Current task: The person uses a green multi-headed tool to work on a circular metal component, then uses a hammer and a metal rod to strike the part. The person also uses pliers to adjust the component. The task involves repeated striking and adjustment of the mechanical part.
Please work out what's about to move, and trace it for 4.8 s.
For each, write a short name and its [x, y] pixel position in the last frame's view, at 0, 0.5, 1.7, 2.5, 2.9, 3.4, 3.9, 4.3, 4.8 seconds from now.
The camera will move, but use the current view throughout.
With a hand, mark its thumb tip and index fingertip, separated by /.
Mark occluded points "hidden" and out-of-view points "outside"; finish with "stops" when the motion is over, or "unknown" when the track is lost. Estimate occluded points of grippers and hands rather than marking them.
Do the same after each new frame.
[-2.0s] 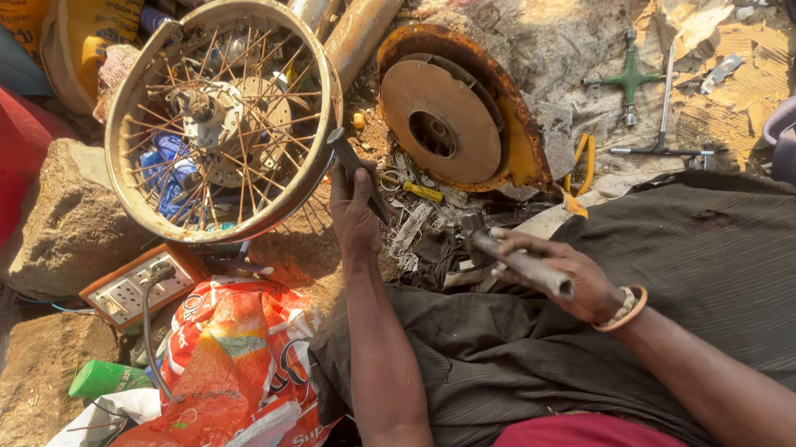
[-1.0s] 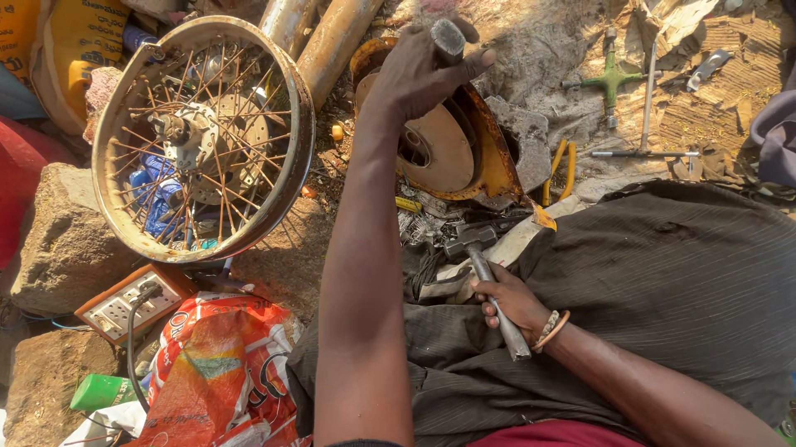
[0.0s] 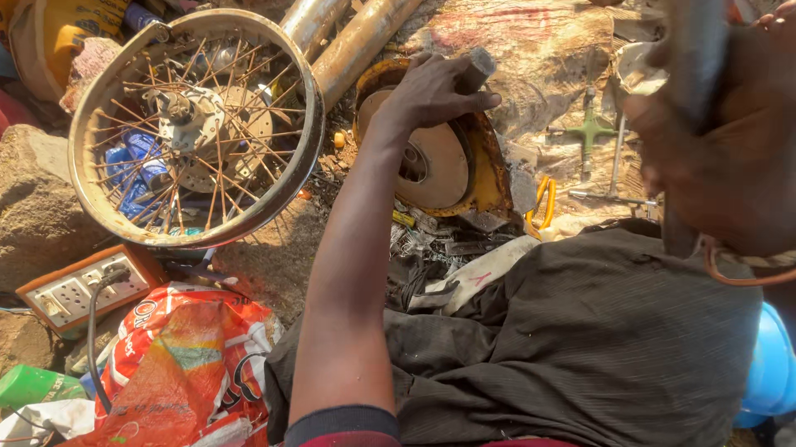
steel-handled hammer: [694, 87] [652, 89] [594, 173] [604, 187] [601, 195] [599, 184] [613, 183] [590, 210] [503, 285]
rusty yellow blower housing with impeller: [433, 149] [433, 149] [430, 143] [454, 124] [431, 139] [475, 103] [486, 99] stops
short dark steel chisel: [474, 72] [475, 82] [529, 70] stops
left hand: [495, 102]/[465, 90] [473, 104]/[456, 64] [389, 62]/[367, 58] [423, 66]/[368, 60] [361, 126]/[337, 140] [384, 76]/[380, 75] [333, 91]/[337, 101] [359, 243]/[351, 244] [363, 243]/[361, 239]
right hand: [637, 107]/[647, 115] [611, 132]/[624, 134] [568, 195]/[580, 193] [586, 182]/[594, 189] [586, 188]/[593, 194] [581, 176]/[591, 181] [599, 176]/[609, 182] [575, 214]/[582, 216] [489, 299]/[496, 295]

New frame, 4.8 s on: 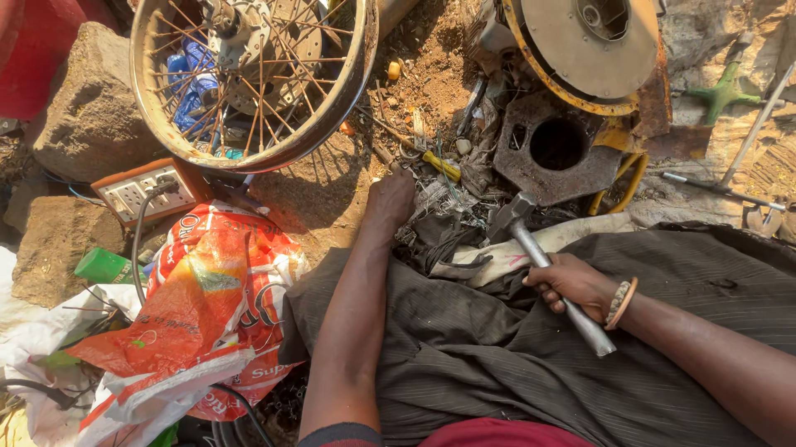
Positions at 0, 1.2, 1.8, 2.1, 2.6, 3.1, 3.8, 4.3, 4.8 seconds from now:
steel-handled hammer: [547, 267] [537, 264] [541, 275] [540, 276] [541, 264] [529, 256] [519, 263] [560, 272] [560, 272]
rusty yellow blower housing with impeller: [587, 43] [587, 43] [587, 43] [587, 43] [587, 43] [587, 43] [587, 43] [587, 43] [545, 44]
long flat steel chisel: [388, 161] [385, 173] [384, 180] [384, 180] [382, 164] [375, 167] [504, 29] [642, 167] [634, 171]
left hand: [407, 189]/[406, 184] [414, 225]/[383, 178] [467, 109]/[466, 105] [460, 95]/[458, 98] [397, 189]/[387, 200] [368, 192]/[360, 198] [505, 15]/[491, 18] [632, 249]/[652, 194] outside
right hand: [527, 278]/[536, 275] [516, 271]/[524, 274] [514, 276]/[526, 279] [511, 272]/[524, 278] [512, 265]/[525, 270] [506, 262]/[520, 268] [500, 273]/[519, 273] [640, 155]/[605, 153] [623, 162]/[613, 141]

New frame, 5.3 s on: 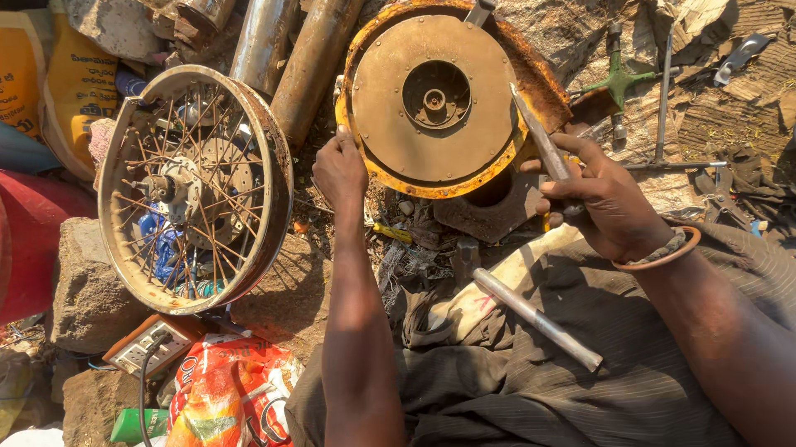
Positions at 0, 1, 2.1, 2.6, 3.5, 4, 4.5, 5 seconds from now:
rusty yellow blower housing with impeller: [440, 102] [446, 80] [441, 87] stops
long flat steel chisel: [547, 151] [561, 154] [504, 182] [499, 184] [499, 185] [503, 182] [543, 165] [527, 135]
yellow-handled screwdriver: [379, 228] [379, 228] [356, 221] [391, 250] [396, 229] [400, 230] [406, 236] [426, 232]
left hand: [342, 127]/[353, 147] [458, 133]/[429, 95] [393, 192]/[388, 208] [392, 257]/[386, 257] [394, 251]/[379, 237] [406, 244]/[395, 233] [412, 251]/[400, 240] [435, 262]/[420, 248]
right hand: [548, 186]/[547, 137] [580, 181]/[583, 154] [496, 211]/[499, 216] [490, 213]/[498, 211] [489, 214]/[499, 204] [496, 211]/[504, 206] [569, 187]/[576, 167] [565, 127]/[567, 114]

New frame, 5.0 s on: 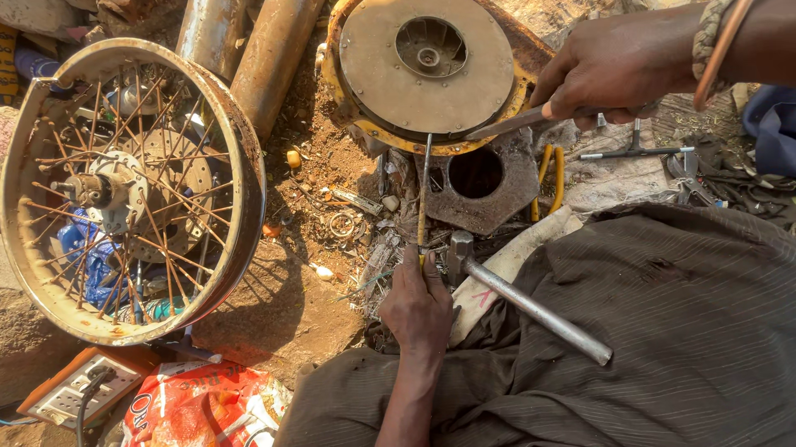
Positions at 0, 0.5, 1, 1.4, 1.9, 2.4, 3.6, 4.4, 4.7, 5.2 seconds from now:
rusty yellow blower housing with impeller: [430, 71] [430, 71] [430, 71] [435, 77] [430, 102] [441, 50] [439, 61] stops
long flat steel chisel: [522, 120] [524, 159] [509, 174] [492, 200] [464, 224] [534, 141] [508, 163] [512, 124] [509, 164] [492, 175]
yellow-handled screwdriver: [423, 226] [432, 228] [432, 206] [436, 191] [399, 213] [494, 161] [448, 169] [454, 168] [455, 169] [443, 170]
left hand: [430, 257]/[412, 243] [443, 251]/[424, 239] [443, 218]/[430, 210] [445, 205]/[433, 197] [416, 219]/[401, 218] [476, 136]/[473, 156] [468, 194]/[442, 172] [474, 194]/[447, 170] [477, 195]/[448, 172] [466, 170]/[455, 169]
right hand: [563, 110]/[558, 98] [544, 177]/[547, 158] [535, 194]/[537, 171] [509, 224]/[514, 192] [483, 244]/[496, 215] [542, 172]/[550, 156] [519, 191]/[526, 174] [535, 120]/[535, 116] [519, 193]/[522, 166] [510, 208]/[517, 177]

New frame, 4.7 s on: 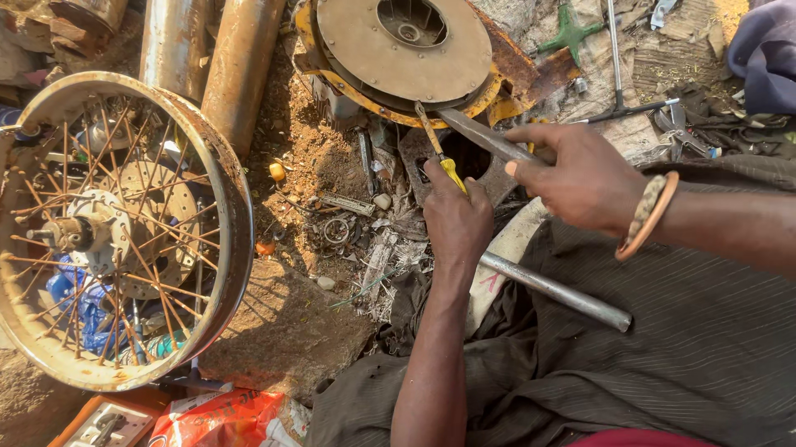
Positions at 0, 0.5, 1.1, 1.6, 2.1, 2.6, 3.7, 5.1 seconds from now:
steel-handled hammer: [532, 281] [532, 281] [532, 281] [515, 255] [610, 244] [597, 258] [541, 203] [601, 229]
long flat steel chisel: [495, 143] [479, 155] [468, 173] [471, 181] [465, 173] [468, 165] [447, 151] [466, 177]
yellow-handled screwdriver: [442, 156] [429, 157] [435, 146] [435, 154] [431, 145] [433, 141] [422, 150] [421, 163]
left hand: [468, 180]/[435, 162] [453, 156]/[442, 158] [473, 144]/[477, 135] [469, 141]/[471, 131] [466, 132]/[467, 126] [465, 129]/[468, 129] [452, 141]/[462, 139] [497, 155]/[480, 163]
right hand: [511, 170]/[509, 143] [503, 187]/[506, 155] [459, 215]/[474, 166] [508, 275]/[507, 256] [593, 267]/[549, 245] [574, 285]/[574, 274] [509, 233]/[495, 188] [567, 276]/[576, 252]

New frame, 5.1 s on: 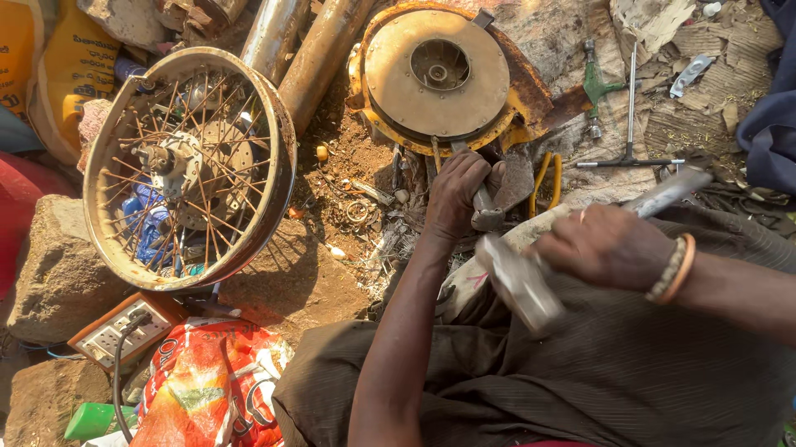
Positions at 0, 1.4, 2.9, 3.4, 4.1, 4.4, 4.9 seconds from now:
steel-handled hammer: [572, 242] [629, 158] [588, 154] [588, 147] outside [555, 169] [722, 211]
long flat steel chisel: [475, 186] [532, 92] [500, 89] [491, 98] stops
yellow-handled screwdriver: [439, 164] [490, 134] [482, 136] [460, 134] [450, 137] [457, 150] [435, 217]
left hand: [502, 170]/[487, 174] [549, 75]/[535, 85] [500, 80]/[499, 69] [474, 140]/[473, 144] [466, 144]/[475, 151] [470, 157]/[482, 161] [445, 241]/[458, 240]
right hand: [538, 280]/[549, 260] [629, 148]/[615, 129] [567, 154]/[580, 164] [576, 154]/[581, 155] [716, 127]/[707, 138] [540, 181]/[547, 182] [620, 150]/[621, 170]

